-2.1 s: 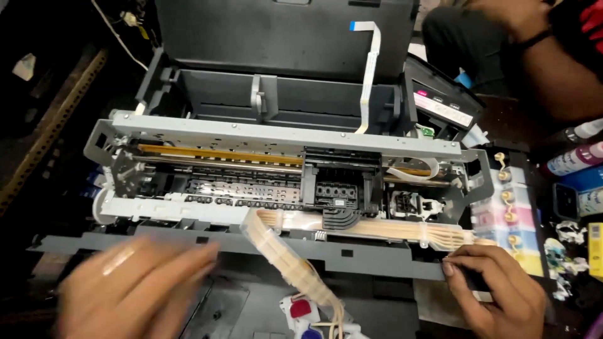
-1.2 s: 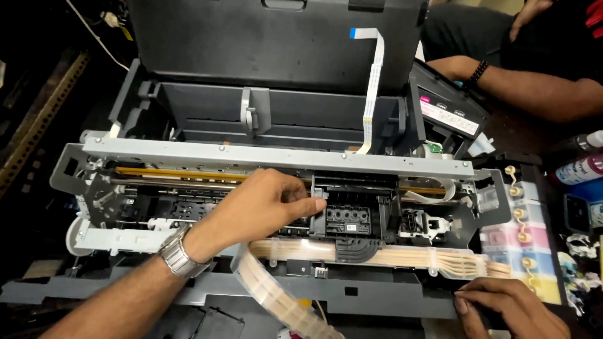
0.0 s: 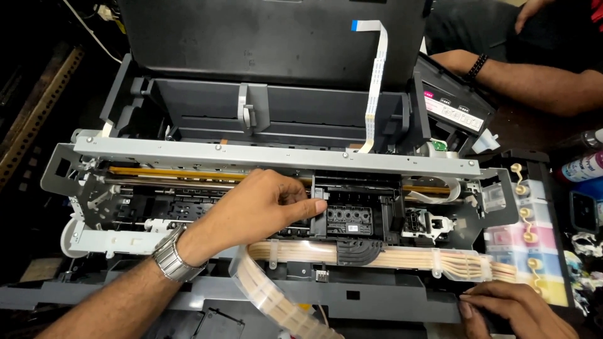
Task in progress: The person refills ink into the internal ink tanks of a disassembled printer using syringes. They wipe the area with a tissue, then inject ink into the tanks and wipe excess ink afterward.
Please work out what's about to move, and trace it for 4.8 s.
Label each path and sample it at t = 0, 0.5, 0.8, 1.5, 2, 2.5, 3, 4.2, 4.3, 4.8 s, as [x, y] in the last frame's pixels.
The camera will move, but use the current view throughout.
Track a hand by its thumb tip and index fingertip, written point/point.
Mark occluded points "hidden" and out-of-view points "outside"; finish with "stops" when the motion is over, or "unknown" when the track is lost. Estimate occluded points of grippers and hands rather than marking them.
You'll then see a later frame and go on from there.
left hand: [326, 204]/[293, 226] [326, 204]/[295, 226] [326, 205]/[296, 226] [327, 204]/[291, 225] [328, 205]/[281, 222] [316, 192]/[297, 222] [311, 190]/[307, 209] [311, 197]/[309, 209] [312, 198]/[309, 209] [314, 196]/[314, 205]
right hand: [464, 298]/[463, 294] [463, 299]/[463, 291] [462, 299]/[463, 291] [463, 299]/[463, 293] [465, 303]/[468, 299] outside outside outside outside outside

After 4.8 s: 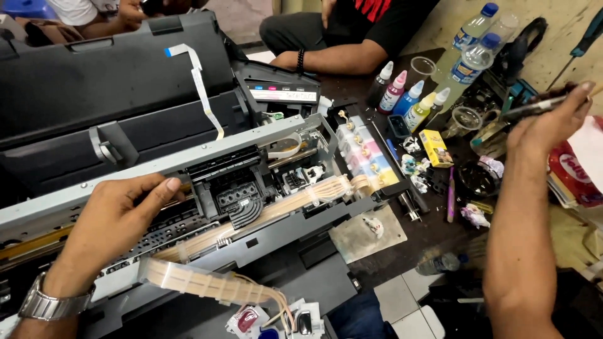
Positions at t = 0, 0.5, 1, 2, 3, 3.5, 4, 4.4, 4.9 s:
ink-stained syringe with short tube: [539, 105] [524, 95] [518, 96] [523, 92] hidden hidden hidden [267, 115] [256, 57]
white tissue: [590, 146] [590, 146] [590, 146] [590, 146] hidden hidden [374, 178] [204, 174] [207, 133]
left hand: [177, 182]/[188, 194] [176, 181]/[186, 193] [177, 182]/[185, 197] [177, 180]/[185, 196] [168, 178]/[175, 196] [156, 179]/[169, 197] [214, 194]/[207, 129] [208, 148]/[219, 127] [208, 113]/[219, 93]
right hand: [587, 88]/[584, 85] [569, 81]/[551, 78] [578, 83]/[540, 85] [580, 78]/[534, 74] unknown

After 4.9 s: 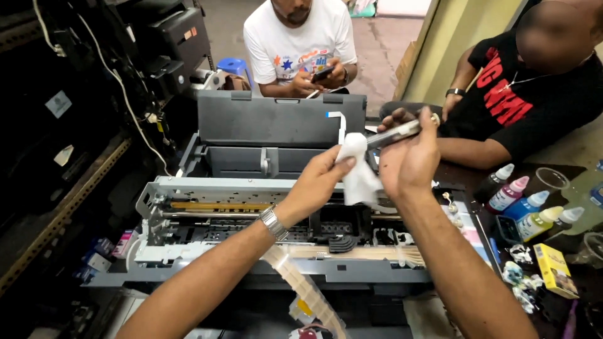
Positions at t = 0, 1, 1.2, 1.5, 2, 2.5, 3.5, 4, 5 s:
ink-stained syringe with short tube: [398, 134] [404, 136] [409, 134] [399, 137] [399, 139] [376, 186] [367, 168] [366, 176] hidden
white tissue: [359, 171] [343, 187] [351, 183] [347, 181] [337, 176] [347, 189] [334, 187] [332, 195] [323, 188]
left hand: [350, 161]/[361, 150] [335, 169]/[344, 156] [345, 187]/[351, 154] [344, 174]/[349, 165] [336, 164]/[331, 176] [343, 177]/[350, 170] [336, 172]/[332, 171] [337, 178]/[328, 180] [328, 171]/[319, 173]
right hand: [426, 111]/[414, 114] [442, 116]/[439, 95] [445, 115]/[437, 100] [432, 118]/[419, 114] [406, 136]/[415, 124] [361, 202]/[358, 191] [341, 173]/[344, 174] [343, 185]/[344, 176] [350, 212]/[350, 207]

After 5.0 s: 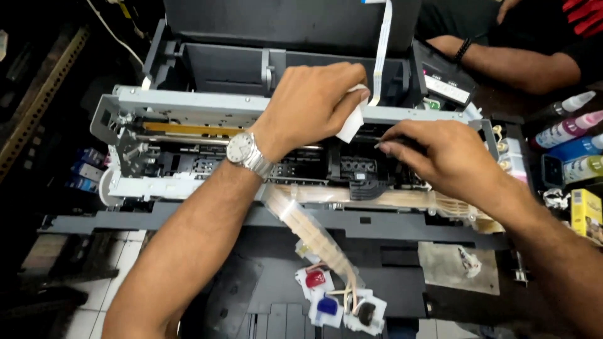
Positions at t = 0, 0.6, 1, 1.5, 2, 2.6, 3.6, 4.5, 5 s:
ink-stained syringe with short tube: hidden [432, 144] [441, 145] [457, 144] [473, 144] [456, 140] [441, 135] [427, 125] [434, 126]
white tissue: [353, 117] [350, 133] hidden hidden hidden [307, 93] [311, 103] hidden hidden
left hand: [363, 91]/[348, 92] [387, 138]/[362, 127] [312, 290]/[305, 280] [342, 295]/[326, 286] [335, 167]/[335, 166] [325, 86]/[326, 90] [330, 98]/[328, 102] [378, 169]/[370, 163] [373, 159]/[368, 159]
right hand: [385, 151]/[384, 143] [389, 154]/[394, 150] [389, 155]/[391, 145] [394, 171]/[391, 160] [382, 165]/[387, 162] [375, 165]/[385, 163] [368, 156]/[376, 167] [436, 117]/[428, 94] [468, 99]/[436, 87]

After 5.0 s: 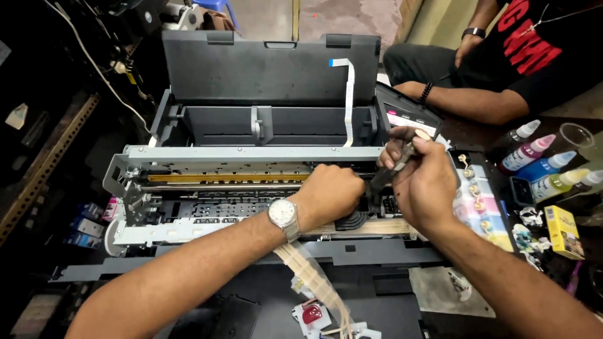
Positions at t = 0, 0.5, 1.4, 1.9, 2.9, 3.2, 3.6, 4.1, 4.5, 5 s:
left hand: [352, 194]/[348, 194] [352, 195]/[348, 196] [351, 195]/[348, 194] [351, 197]/[348, 195] [350, 193]/[346, 194] [348, 195]/[347, 196] [344, 196]/[347, 197] stops
right hand: [418, 139]/[392, 131] [417, 136]/[384, 129] [419, 131]/[380, 128] [420, 131]/[379, 128] [411, 132]/[373, 132] [418, 133]/[379, 128] [419, 137]/[384, 126] [417, 143]/[397, 120] [412, 148]/[393, 125] [409, 147]/[390, 125]

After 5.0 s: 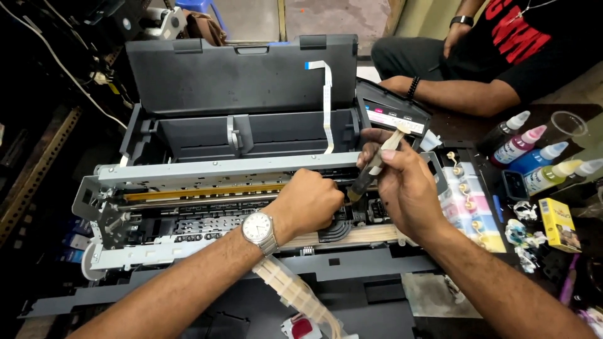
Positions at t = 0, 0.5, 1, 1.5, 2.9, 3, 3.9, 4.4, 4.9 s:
ink-stained syringe with short tube: [374, 166] [375, 166] [375, 168] [376, 169] [381, 170] [381, 170] [385, 171] [377, 165] [377, 163]
right hand: [387, 155]/[368, 131] [386, 156]/[367, 133] [400, 145]/[370, 131] [403, 142]/[364, 140] [410, 139]/[363, 139] [411, 139]/[363, 139] [416, 141]/[361, 147] [401, 144]/[364, 134] [410, 143]/[370, 131]

